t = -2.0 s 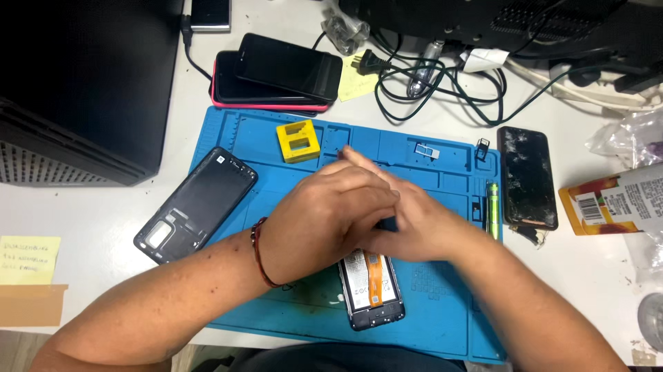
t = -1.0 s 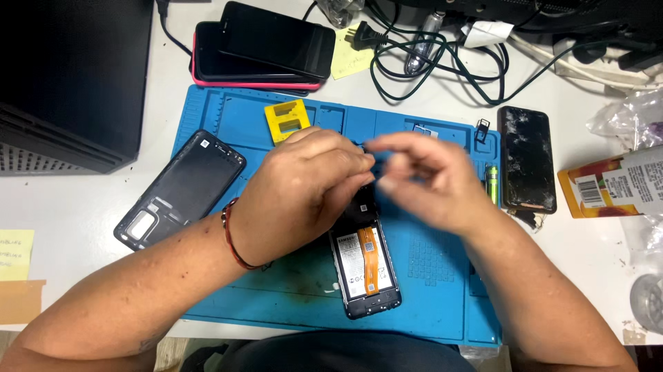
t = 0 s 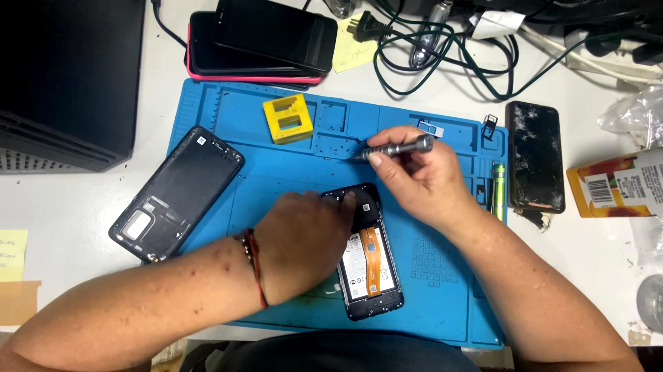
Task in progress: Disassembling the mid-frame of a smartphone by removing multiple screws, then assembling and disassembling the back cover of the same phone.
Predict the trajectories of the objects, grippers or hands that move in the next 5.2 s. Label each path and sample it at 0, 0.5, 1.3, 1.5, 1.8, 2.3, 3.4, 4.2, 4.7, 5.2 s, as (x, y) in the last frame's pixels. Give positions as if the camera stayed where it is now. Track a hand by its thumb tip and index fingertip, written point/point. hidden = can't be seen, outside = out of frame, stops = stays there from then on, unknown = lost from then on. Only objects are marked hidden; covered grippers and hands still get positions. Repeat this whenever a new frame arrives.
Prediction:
silver precision screwdriver: (394, 150) (370, 160) (417, 141) (431, 165) (428, 191) (375, 202) (373, 205) (382, 209) stops
left hand: (337, 228)/(337, 222) (334, 232)/(346, 196) (336, 233)/(349, 199) (341, 241)/(358, 205) (332, 264)/(356, 216) (346, 274)/(353, 223) (345, 266)/(354, 218) (319, 213)/(332, 201) (318, 204)/(325, 199) (322, 203)/(326, 203)
right hand: (372, 156)/(373, 145) (351, 164)/(351, 148) (403, 146)/(401, 132) (414, 172)/(415, 157) (416, 197)/(418, 181) (363, 212)/(366, 192) (363, 214)/(365, 197) (372, 222)/(373, 198) (374, 224)/(376, 201) (377, 222)/(378, 200)

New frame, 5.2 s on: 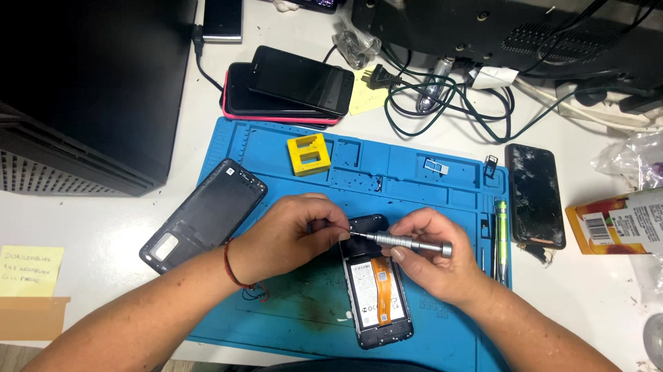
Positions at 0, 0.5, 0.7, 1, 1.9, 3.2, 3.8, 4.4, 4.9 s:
silver precision screwdriver: (401, 242) (404, 241) (405, 241) (405, 241) (408, 234) (408, 238) (444, 215) (390, 211) (380, 217)
left hand: (343, 232)/(347, 233) (345, 232)/(350, 231) (346, 236)/(349, 233) (345, 234)/(351, 231) (350, 231)/(354, 226) (356, 232)/(358, 225) (342, 232)/(349, 223) (341, 303)/(350, 255) (340, 301)/(351, 251)
right hand: (393, 252)/(394, 231) (396, 251)/(398, 231) (396, 251)/(400, 232) (397, 251)/(400, 233) (402, 242)/(396, 221) (398, 247)/(392, 225) (426, 219)/(426, 203) (372, 220)/(370, 208) (360, 224)/(359, 213)

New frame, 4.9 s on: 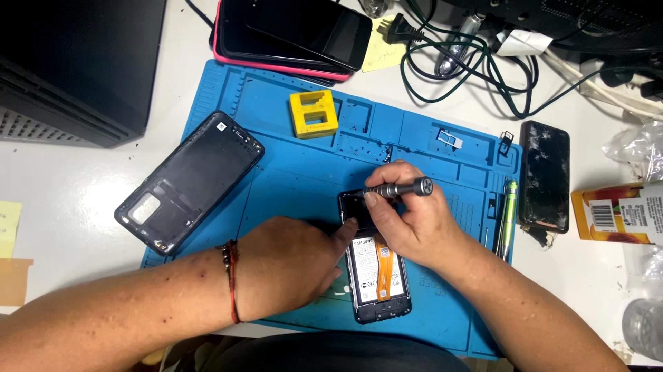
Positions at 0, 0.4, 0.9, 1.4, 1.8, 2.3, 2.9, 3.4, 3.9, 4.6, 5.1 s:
silver precision screwdriver: (394, 190) (388, 192) (377, 196) hidden hidden hidden hidden hidden (449, 169) (427, 161) (433, 170)
left hand: (340, 275)/(353, 223) (339, 275)/(353, 224) (335, 267)/(348, 233) (379, 192)/(388, 201) (382, 190)/(393, 177) (385, 202)/(402, 190) (387, 198)/(396, 192) (381, 200)/(406, 191) (358, 202)/(370, 177) (331, 225)/(336, 219) (314, 229)/(317, 235)
right hand: (372, 196)/(370, 184) (366, 198)/(365, 186) (354, 203)/(355, 189) (348, 193)/(355, 184) (416, 200)/(386, 187) (394, 201)/(386, 151) (362, 208)/(367, 154) (363, 202)/(357, 196) (425, 174)/(418, 161) (410, 168)/(408, 148) (418, 178)/(414, 159)

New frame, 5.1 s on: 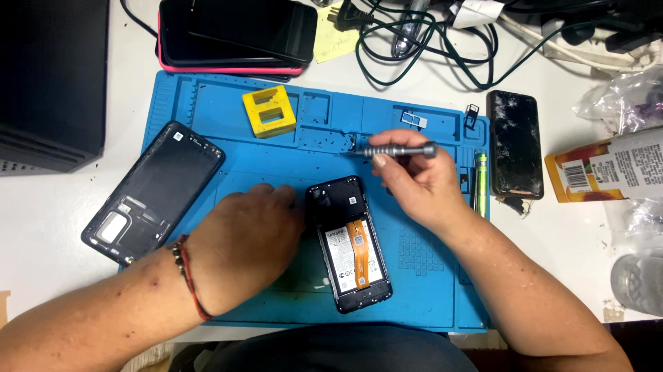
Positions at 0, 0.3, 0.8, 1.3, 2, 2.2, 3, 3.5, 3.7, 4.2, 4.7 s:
silver precision screwdriver: (392, 151) (377, 189) (366, 212) (365, 216) (365, 215) (365, 215) (361, 220) (344, 221) (356, 212) (359, 214) (351, 220)
left hand: (286, 225)/(290, 231) (293, 253)/(322, 228) (292, 284)/(330, 240) (293, 282)/(328, 238) (294, 283)/(328, 238) (294, 281)/(328, 239) (296, 280)/(326, 239) (310, 238)/(287, 237) (315, 220)/(321, 216) (334, 231)/(360, 212) (345, 240)/(367, 217)
right hand: (377, 161)/(371, 142) (361, 198)/(356, 181) (353, 223)/(347, 210) (351, 226)/(342, 215) (349, 225)/(343, 212) (347, 228)/(341, 215) (343, 229)/(335, 218) (323, 236)/(320, 215) (336, 221)/(334, 206) (335, 229)/(342, 215) (336, 234)/(341, 215)

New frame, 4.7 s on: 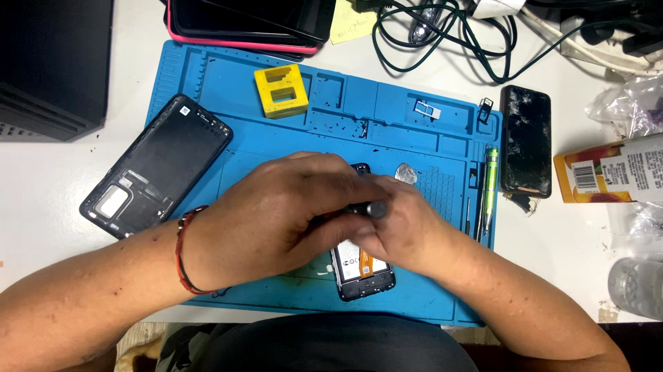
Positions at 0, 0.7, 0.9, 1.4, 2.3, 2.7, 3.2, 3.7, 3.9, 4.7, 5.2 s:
silver precision screwdriver: (365, 209) hidden hidden hidden (433, 124) (406, 134) (400, 139) (402, 154) (383, 167) (372, 175) (367, 186)
left hand: (366, 227)/(387, 205) (365, 220)/(371, 207) (366, 224)/(375, 211) (360, 216)/(368, 198) (318, 225)/(329, 214) (310, 235)/(323, 217) (310, 238)/(323, 231) (308, 248)/(328, 209) (312, 255)/(328, 210) (312, 258)/(327, 210) (310, 248)/(326, 208)
right hand: (345, 223)/(351, 204) (380, 220)/(364, 170) (389, 197)/(363, 170) (365, 219)/(355, 170) (419, 128)/(414, 111) (384, 140)/(385, 126) (382, 142)/(383, 127) (383, 162)/(378, 151) (365, 177)/(360, 164) (355, 187)/(349, 172) (345, 199)/(344, 179)

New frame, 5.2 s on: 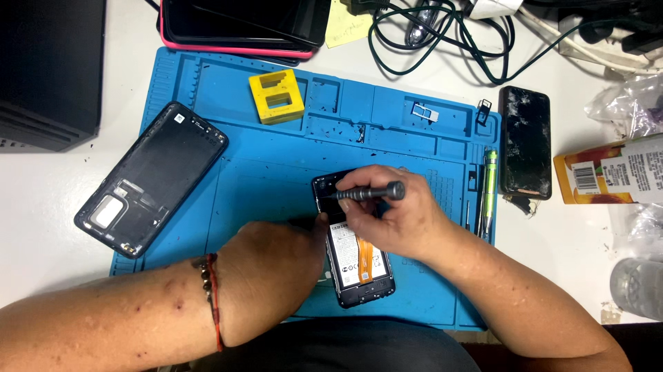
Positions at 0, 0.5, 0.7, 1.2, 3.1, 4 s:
silver precision screwdriver: (364, 193) hidden hidden hidden (376, 123) (373, 122)
left hand: (308, 255)/(324, 215) (349, 216)/(373, 202) (347, 212)/(369, 197) (343, 202)/(356, 189) unknown
right hand: (342, 207)/(340, 186) (327, 209)/(337, 203) (330, 199)/(344, 196) (362, 220)/(362, 214) (364, 122)/(365, 109) (361, 124)/(363, 108)

